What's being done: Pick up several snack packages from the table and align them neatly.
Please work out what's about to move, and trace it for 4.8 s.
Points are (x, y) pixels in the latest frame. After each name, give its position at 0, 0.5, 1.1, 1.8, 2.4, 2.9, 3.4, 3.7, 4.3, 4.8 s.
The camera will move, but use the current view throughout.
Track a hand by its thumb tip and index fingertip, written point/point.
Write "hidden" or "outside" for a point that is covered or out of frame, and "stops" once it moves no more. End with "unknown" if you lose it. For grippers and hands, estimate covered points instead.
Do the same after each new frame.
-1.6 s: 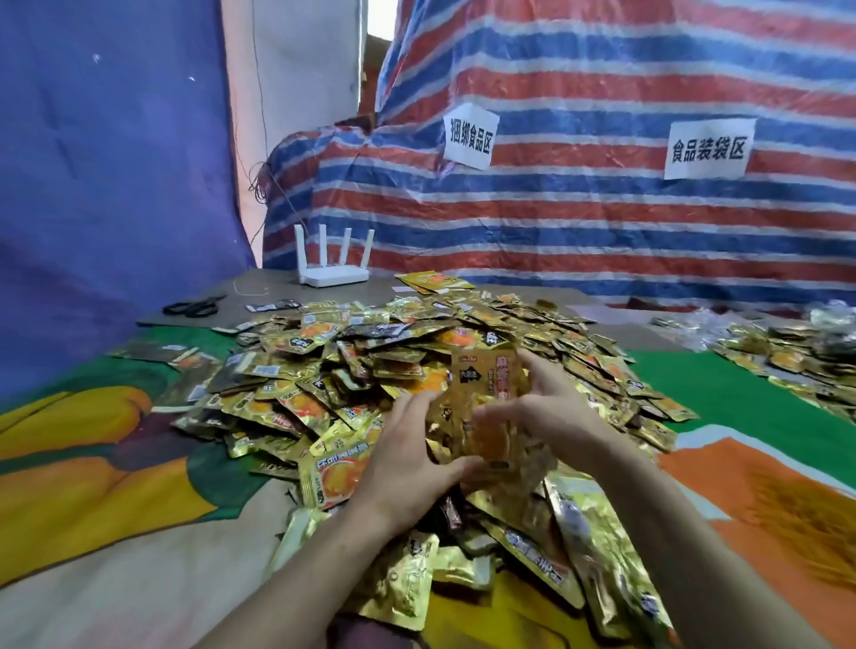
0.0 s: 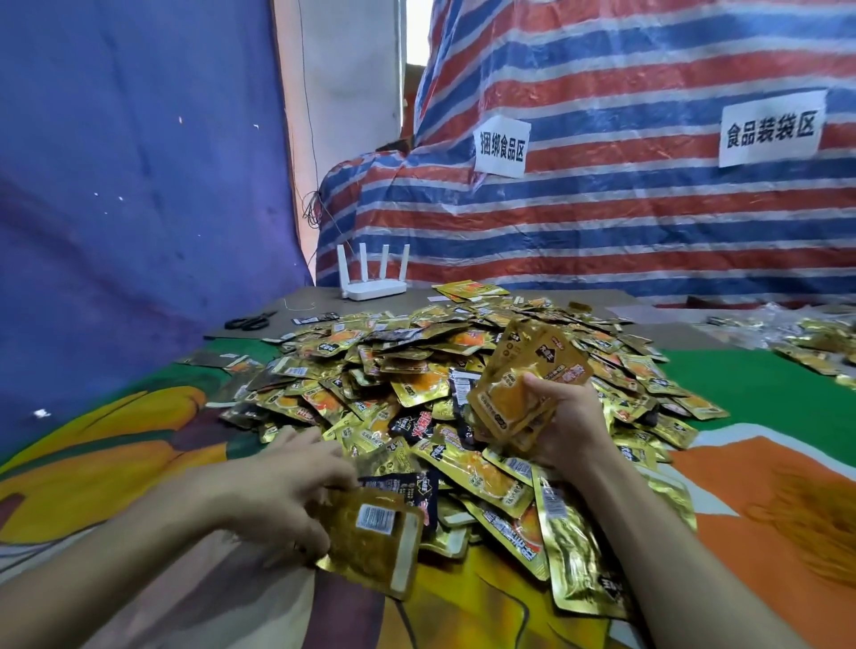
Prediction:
stack of gold snack packets: (527, 384) (498, 371) (488, 409) (498, 423) (486, 419) (492, 422) (485, 422) (459, 410) (463, 416) (456, 388)
yellow rubber band: hidden hidden hidden hidden (786, 506) (737, 450) (522, 394) (521, 410) (513, 401) (472, 390)
left hand: (332, 547)/(349, 505) (494, 387)/(495, 361) (511, 416)/(488, 378) (520, 414)/(522, 393) (507, 406)/(515, 395) (514, 413)/(529, 392) (507, 419)/(516, 406) (484, 392)/(506, 376) (487, 403)/(511, 397) (476, 368)/(484, 362)
right hand: (517, 381)/(525, 373) (524, 377)/(517, 341) (536, 353)/(482, 371) (790, 504)/(762, 489) (787, 501)/(786, 496) (724, 434)/(731, 436) (519, 384)/(520, 383) (536, 402)/(525, 412) (524, 396)/(524, 347) (458, 430)/(481, 377)

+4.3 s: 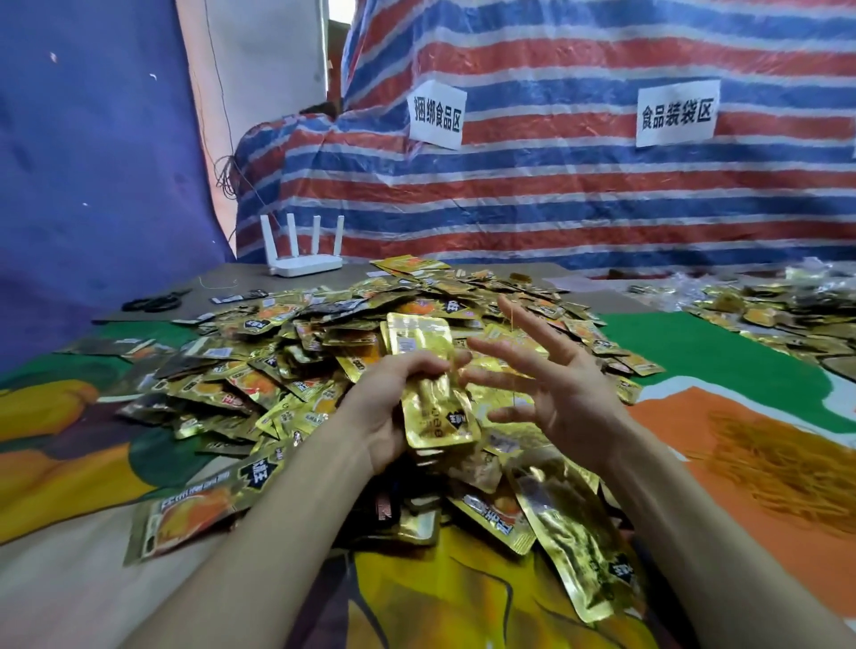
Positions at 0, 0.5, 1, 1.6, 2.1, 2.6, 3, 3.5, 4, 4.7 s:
stack of gold snack packets: (428, 384) (421, 353) (433, 347) (588, 321) (721, 371) stops
stack of gold snack packets: hidden hidden hidden hidden hidden hidden hidden (556, 478) (504, 389) (445, 357)
yellow rubber band: (481, 364) (435, 355) (442, 352) hidden hidden hidden hidden hidden hidden hidden
left hand: (451, 370)/(476, 362) (436, 332)/(443, 327) (439, 329)/(457, 313) (512, 360)/(485, 335) (539, 380)/(540, 365) (516, 459)/(518, 407) (501, 542)/(533, 425) (497, 461)/(517, 429) (452, 316)/(451, 324) (397, 316)/(383, 331)
right hand: (495, 357)/(490, 305) (422, 400)/(444, 341) (429, 394)/(457, 334) (580, 354)/(604, 317) (677, 375)/(715, 365) (531, 423)/(592, 418) (540, 515)/(591, 480) (554, 488)/(599, 481) (553, 395)/(557, 384) (489, 343)/(492, 341)

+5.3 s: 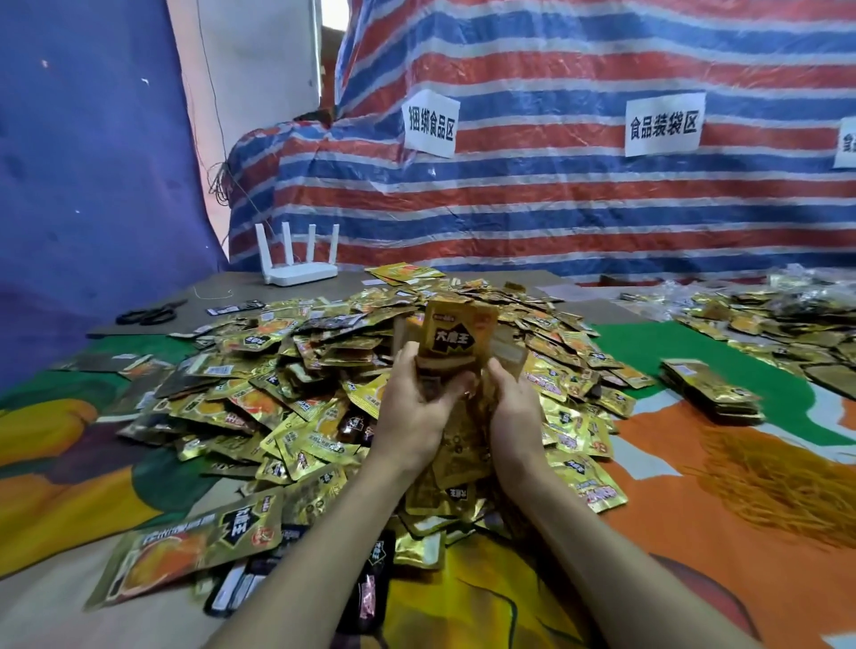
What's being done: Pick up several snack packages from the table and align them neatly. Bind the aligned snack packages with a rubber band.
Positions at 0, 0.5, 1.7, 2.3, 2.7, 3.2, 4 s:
stack of gold snack packets: (455, 388) (436, 369) (460, 379) (454, 381) (433, 367) (454, 394) (450, 394)
left hand: (469, 376)/(453, 352) (443, 346)/(425, 332) (478, 398)/(458, 354) (477, 404)/(468, 405) (473, 382)/(452, 366) (508, 417)/(476, 408) (491, 421)/(486, 392)
right hand: (489, 361)/(457, 355) (445, 382)/(452, 351) (464, 416)/(452, 363) (466, 421)/(440, 363) (492, 376)/(488, 345) (706, 487)/(698, 481) (726, 425)/(731, 427)

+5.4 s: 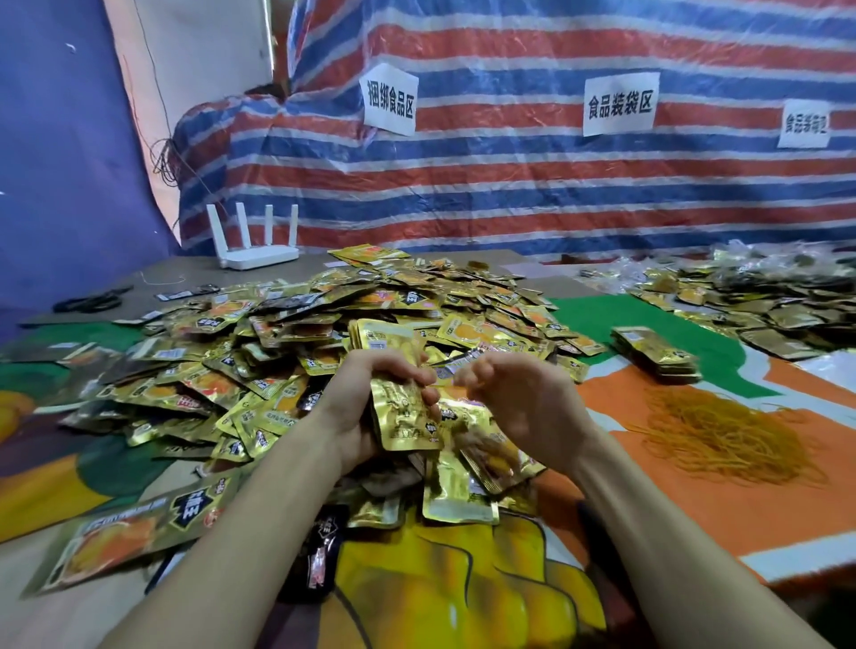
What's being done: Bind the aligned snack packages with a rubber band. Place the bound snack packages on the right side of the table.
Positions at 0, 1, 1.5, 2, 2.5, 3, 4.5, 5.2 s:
stack of gold snack packets: (396, 385) (381, 352) (379, 353) (402, 359) (362, 341) (387, 343) hidden (663, 359)
yellow rubber band: (461, 384) (421, 368) (406, 362) (405, 357) (379, 342) (405, 346) hidden hidden
left hand: (423, 376)/(430, 362) (401, 320)/(397, 318) (385, 316)/(411, 330) (408, 326)/(436, 323) (350, 306)/(390, 312) (376, 306)/(414, 313) (461, 379)/(454, 354) (383, 532)/(398, 401)
right hand: (484, 365)/(484, 382) (402, 404)/(412, 344) (437, 378)/(412, 333) (488, 350)/(428, 346) (409, 435)/(352, 397) (432, 380)/(466, 359) (606, 329)/(635, 313) (502, 495)/(453, 388)

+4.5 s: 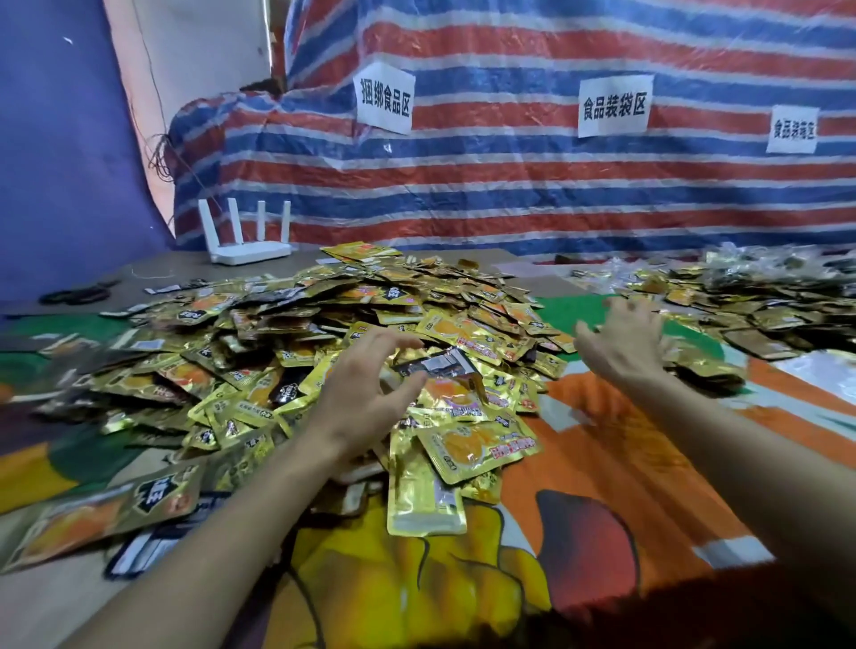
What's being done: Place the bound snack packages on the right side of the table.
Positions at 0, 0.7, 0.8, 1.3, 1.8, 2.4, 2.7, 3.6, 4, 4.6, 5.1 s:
stack of gold and black snack packets: hidden hidden hidden hidden (410, 468) (437, 375) (461, 359) (356, 373) (314, 394) (289, 394) (316, 412)
left hand: (430, 371)/(425, 348) (343, 519)/(366, 393) (282, 570)/(336, 449) (266, 399)/(265, 420) (341, 528)/(373, 402) (362, 466)/(370, 384) (338, 442)/(377, 394) (363, 341)/(336, 318) (333, 370)/(303, 294) (332, 353)/(296, 300) (316, 347)/(356, 364)
right hand: (581, 326)/(611, 311) (468, 487)/(427, 382) (462, 494)/(430, 381) (395, 435)/(467, 454) (397, 491)/(445, 467) (442, 398)/(442, 398) (454, 371)/(450, 378) (349, 382)/(361, 367) (331, 473)/(346, 402) (332, 459)/(351, 455) (375, 337)/(382, 334)

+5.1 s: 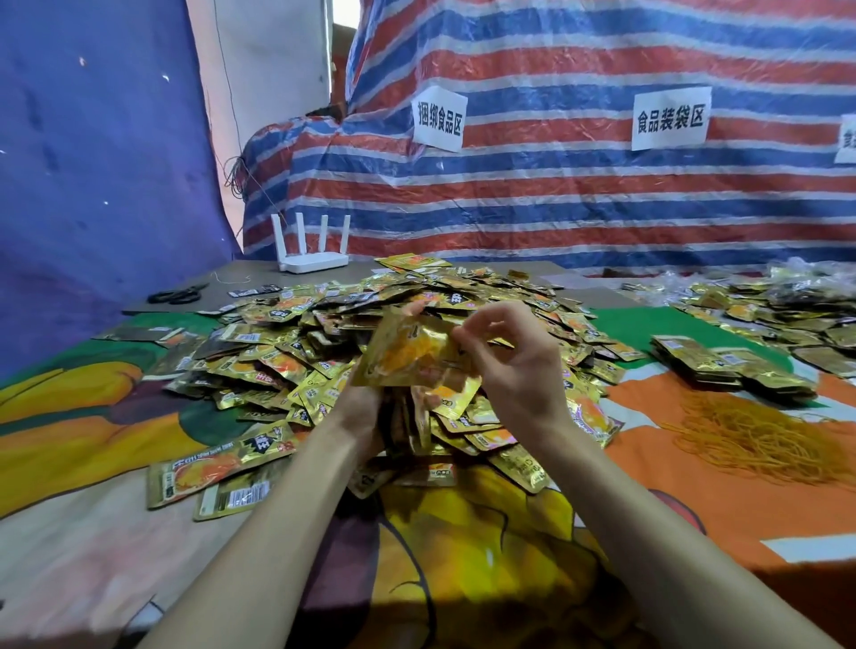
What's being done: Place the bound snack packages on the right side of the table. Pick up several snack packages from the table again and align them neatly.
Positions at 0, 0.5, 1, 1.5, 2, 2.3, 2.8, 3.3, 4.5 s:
stack of gold and black snack packets: (405, 395) (422, 412) (410, 405) (445, 413) (446, 416) (434, 405) (429, 413) (432, 404) (408, 379)
yellow rubber band: hidden hidden hidden hidden (695, 413) (573, 371) (473, 388) (487, 374) (421, 373)
left hand: (409, 337)/(438, 355) (439, 389)/(461, 374) (433, 404)/(438, 349) (489, 412)/(468, 319) (473, 413)/(473, 353) (455, 396)/(479, 347) (458, 406)/(471, 376) (449, 387)/(481, 353) (383, 330)/(406, 332)
right hand: (458, 331)/(466, 328) (430, 352)/(429, 344) (432, 365)/(447, 371) (679, 429)/(664, 428) (699, 403)/(691, 407) (567, 360)/(566, 365) (466, 382)/(468, 391) (513, 358)/(494, 330) (392, 419)/(409, 368)

